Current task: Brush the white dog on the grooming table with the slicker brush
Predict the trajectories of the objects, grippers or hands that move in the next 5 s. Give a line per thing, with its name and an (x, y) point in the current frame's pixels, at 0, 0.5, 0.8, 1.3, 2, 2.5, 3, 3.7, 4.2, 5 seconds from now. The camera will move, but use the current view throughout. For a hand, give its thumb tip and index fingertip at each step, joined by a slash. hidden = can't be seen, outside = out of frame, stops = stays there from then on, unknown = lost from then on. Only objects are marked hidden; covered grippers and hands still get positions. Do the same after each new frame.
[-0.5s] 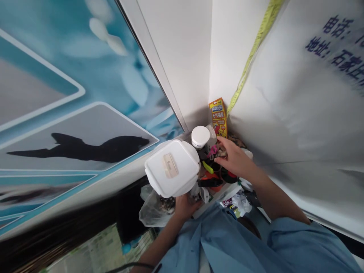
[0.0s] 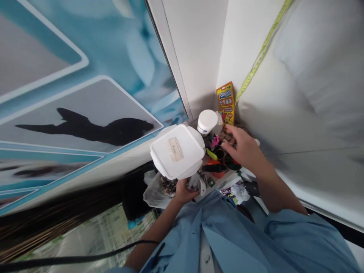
dark bottle with red cap: (232, 162) (232, 162) (232, 162) (235, 162) (241, 165) (242, 172) (233, 162) stops
right hand: (226, 144)/(224, 129) (210, 187)/(210, 178) (215, 187)/(216, 178) (227, 167)/(239, 155) (233, 170)/(246, 160) (236, 178)/(248, 168) (240, 167)/(248, 155) (254, 146)/(250, 142) unknown

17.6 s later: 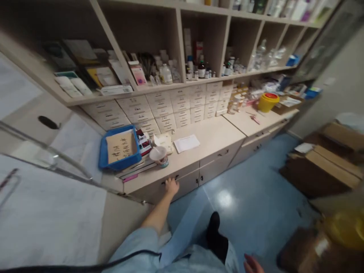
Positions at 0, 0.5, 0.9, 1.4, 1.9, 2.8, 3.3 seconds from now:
beige drawer with gloves and plastic bags: (168, 180) (179, 192) (180, 193) (173, 194) stops
beige drawer with medicine bottles and boxes: (222, 154) (227, 151) (234, 156) (229, 161) (232, 159) stops
left hand: (176, 181)/(175, 179) (192, 207)/(190, 207) (193, 208)/(194, 211) (210, 189)/(209, 185) (222, 178)/(222, 182) (225, 167)/(223, 167) (229, 161)/(227, 162)

